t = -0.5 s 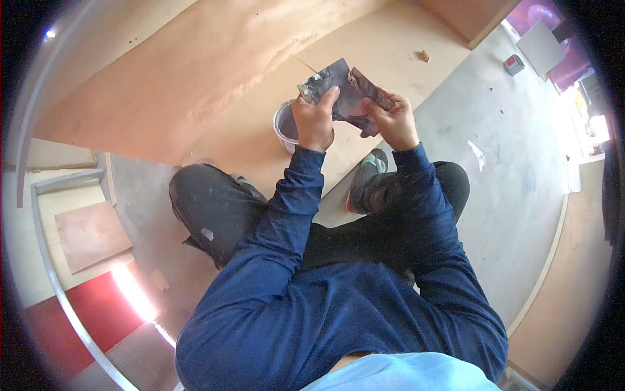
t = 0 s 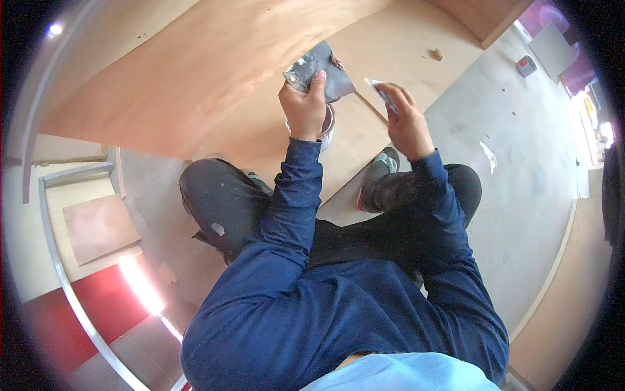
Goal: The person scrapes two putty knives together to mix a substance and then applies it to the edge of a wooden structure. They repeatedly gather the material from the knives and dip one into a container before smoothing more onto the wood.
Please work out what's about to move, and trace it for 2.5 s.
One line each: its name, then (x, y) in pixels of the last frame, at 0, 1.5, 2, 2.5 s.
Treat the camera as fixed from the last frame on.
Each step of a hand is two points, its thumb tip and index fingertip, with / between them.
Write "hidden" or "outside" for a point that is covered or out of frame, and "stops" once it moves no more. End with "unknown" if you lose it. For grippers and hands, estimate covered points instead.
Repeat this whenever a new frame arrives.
dark crusted putty knife: (318, 72) (343, 89) (341, 76) (344, 81)
shiny metal putty knife: (382, 95) (413, 70) (459, 84) (384, 99)
left hand: (324, 73)/(321, 71) (346, 97)/(344, 92) (338, 76)/(327, 61) (353, 85)/(347, 74)
right hand: (390, 106)/(380, 85) (419, 94)/(410, 62) (467, 85)/(468, 77) (390, 89)/(386, 85)

